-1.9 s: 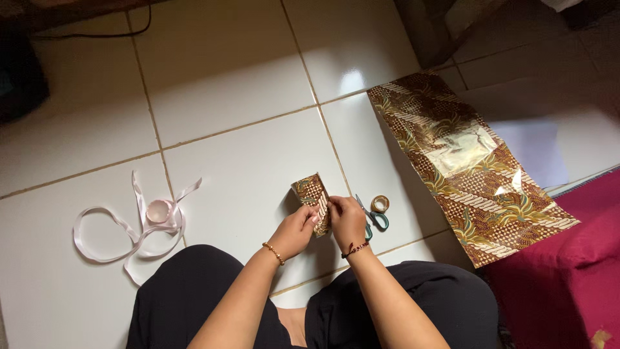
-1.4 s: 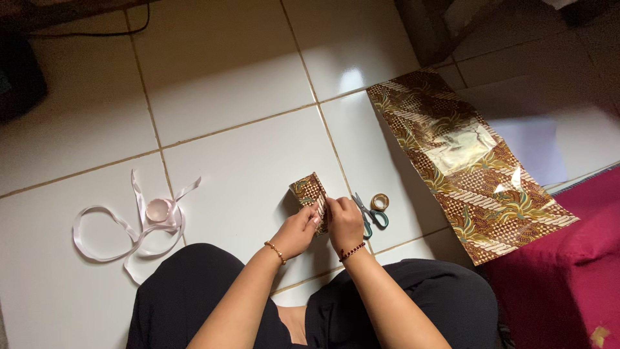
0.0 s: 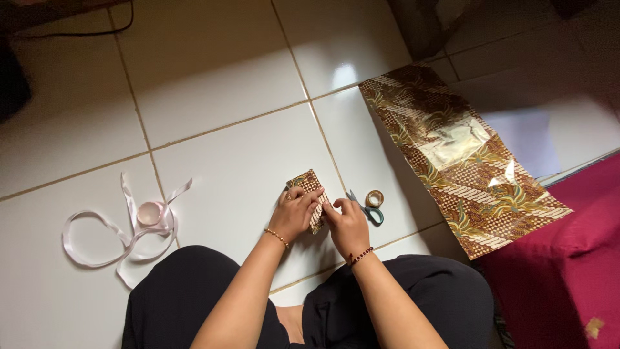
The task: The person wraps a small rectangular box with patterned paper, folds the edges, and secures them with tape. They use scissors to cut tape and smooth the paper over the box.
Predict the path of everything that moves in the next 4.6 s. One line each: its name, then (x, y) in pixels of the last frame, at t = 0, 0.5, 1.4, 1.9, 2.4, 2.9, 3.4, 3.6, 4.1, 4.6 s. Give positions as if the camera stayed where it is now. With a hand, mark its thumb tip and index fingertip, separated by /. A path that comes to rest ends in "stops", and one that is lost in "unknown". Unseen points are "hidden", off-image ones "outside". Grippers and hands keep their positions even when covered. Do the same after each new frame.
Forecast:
left hand: (316, 203)/(321, 191) (317, 202)/(322, 190) (318, 204)/(322, 193) (316, 207)/(318, 188) (316, 207)/(309, 188) (316, 208)/(308, 186) (316, 208)/(307, 185) (316, 209)/(307, 186) (316, 209)/(307, 186) (313, 205)/(305, 182)
right hand: (325, 215)/(324, 205) (323, 199)/(324, 199) (324, 201)/(325, 204) (328, 196)/(331, 196) (326, 196)/(329, 195) (324, 195)/(328, 195) (321, 196)/(329, 193) (322, 197)/(337, 187) (320, 198)/(327, 194) (333, 188)/(337, 186)

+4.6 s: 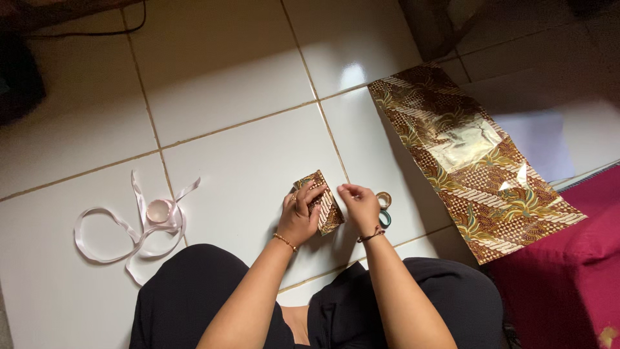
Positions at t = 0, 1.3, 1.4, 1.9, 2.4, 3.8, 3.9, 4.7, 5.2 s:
small box wrapped in brown patterned paper: (319, 202) (319, 191) (319, 192) (317, 185) (312, 192) (327, 195) (322, 191) (317, 199) (319, 203)
left hand: (319, 206)/(311, 183) (302, 188)/(292, 185) (303, 189)/(297, 184) (312, 203)/(298, 175) (293, 182)/(302, 185) (318, 219)/(316, 176) (317, 209)/(306, 170) (312, 210)/(306, 180) (311, 205)/(310, 185)
right hand: (340, 189)/(344, 188) (331, 197)/(334, 191) (329, 200)/(334, 187) (327, 208)/(341, 170) (329, 204)/(328, 180) (354, 180)/(341, 178) (352, 183)/(346, 174) (328, 206)/(329, 180) (331, 204)/(329, 185)

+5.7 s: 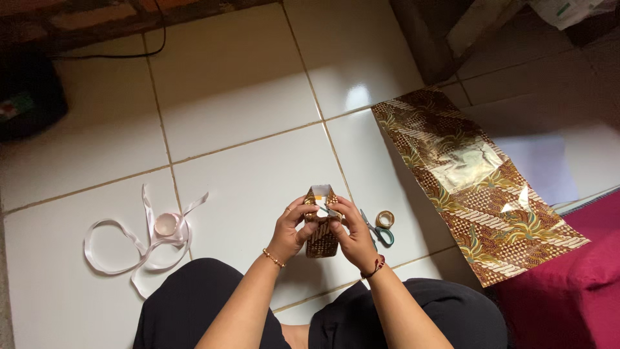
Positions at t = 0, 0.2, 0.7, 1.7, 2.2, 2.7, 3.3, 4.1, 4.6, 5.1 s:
left hand: (315, 225)/(317, 208) (316, 222)/(316, 208) (313, 221)/(314, 210) (314, 214)/(314, 215) (313, 220)/(300, 203) (314, 223)/(314, 200) (313, 226)/(315, 204) (317, 228)/(304, 201) (316, 226)/(308, 202) (316, 228)/(312, 202)
right hand: (332, 222)/(330, 207) (332, 221)/(329, 208) (330, 223)/(325, 211) (333, 215)/(328, 218) (333, 219)/(345, 200) (328, 218)/(331, 203) stops

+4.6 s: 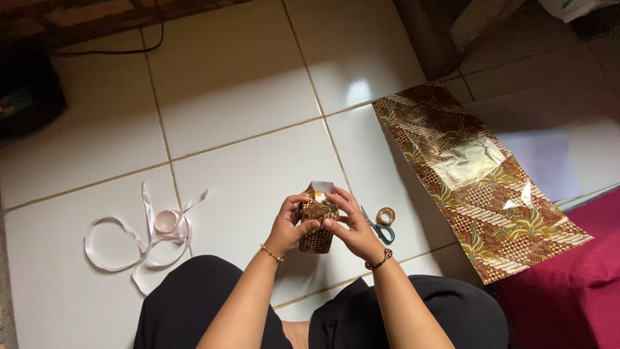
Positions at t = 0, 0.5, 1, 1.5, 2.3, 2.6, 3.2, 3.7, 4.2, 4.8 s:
small box wrapped in brown patterned paper: (317, 218) (316, 226) (313, 229) (313, 234) (318, 226) (318, 224) (318, 225) (318, 229) (320, 234) (319, 236)
left hand: (316, 224)/(308, 200) (316, 226)/(311, 200) (315, 228)/(313, 202) (316, 232)/(317, 207) (319, 218)/(318, 209) (310, 210)/(312, 207) (307, 212)/(310, 211) (307, 213)/(308, 198) (311, 216)/(316, 203) (314, 221)/(315, 210)
right hand: (327, 223)/(327, 198) (332, 232)/(327, 202) (335, 229)/(329, 217) (328, 244)/(321, 223) (328, 215)/(328, 213) (326, 212)/(344, 197) (328, 215)/(326, 220) (328, 214)/(327, 217) (333, 217)/(329, 205) (332, 220)/(329, 213)

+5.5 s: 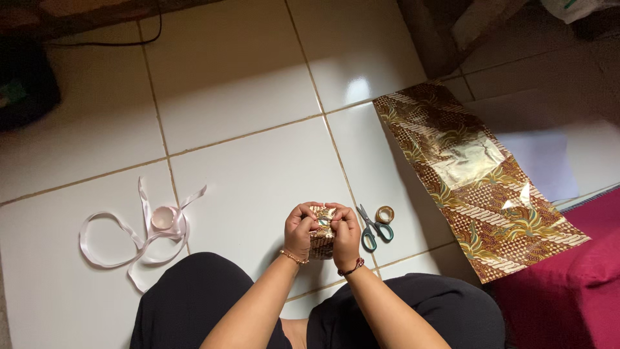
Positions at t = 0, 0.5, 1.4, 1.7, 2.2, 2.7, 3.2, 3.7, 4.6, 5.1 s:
small box wrapped in brown patterned paper: (322, 230) (322, 226) (323, 222) (326, 223) (326, 225) (327, 225) (325, 225) (323, 223) (306, 239) (319, 225)
left hand: (313, 221)/(313, 219) (314, 222)/(313, 219) (316, 224)/(315, 210) (319, 228)/(319, 214) (320, 228)/(319, 216) (322, 223)/(321, 213) (323, 226)/(322, 212) (318, 225)/(321, 215) (301, 206)/(308, 207) (299, 196)/(311, 207)
right hand: (337, 223)/(335, 219) (332, 224)/(336, 221) (329, 223)/(337, 217) (337, 223)/(340, 219) (340, 225)/(342, 222) (342, 221)/(343, 220) (340, 222)/(340, 223) (333, 221)/(334, 220) (319, 222)/(317, 204) (339, 200)/(324, 204)

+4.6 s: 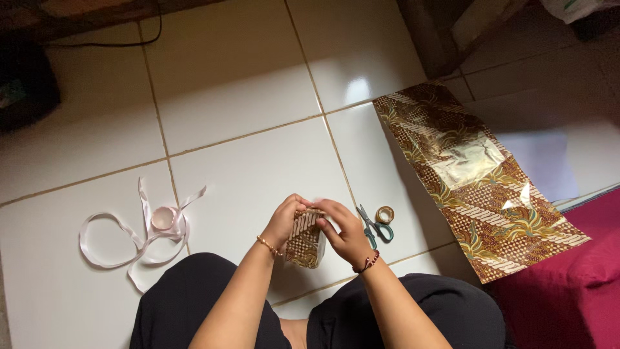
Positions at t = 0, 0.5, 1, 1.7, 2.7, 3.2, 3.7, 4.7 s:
small box wrapped in brown patterned paper: (306, 238) (319, 224) (320, 224) (314, 220) (314, 226) (317, 220) (319, 216) (324, 216)
left hand: (301, 205)/(308, 206) (299, 195)/(311, 206) (304, 198)/(314, 206) (286, 189)/(292, 192) (313, 223)/(315, 210) (310, 212)/(313, 207) (311, 212)/(314, 207) (319, 213)/(324, 204)
right hand: (319, 221)/(317, 203) (339, 199)/(324, 203) (339, 200)/(322, 208) (341, 200)/(332, 205) (324, 230)/(323, 222) (321, 226)/(325, 217) (319, 225)/(324, 205) (329, 214)/(338, 198)

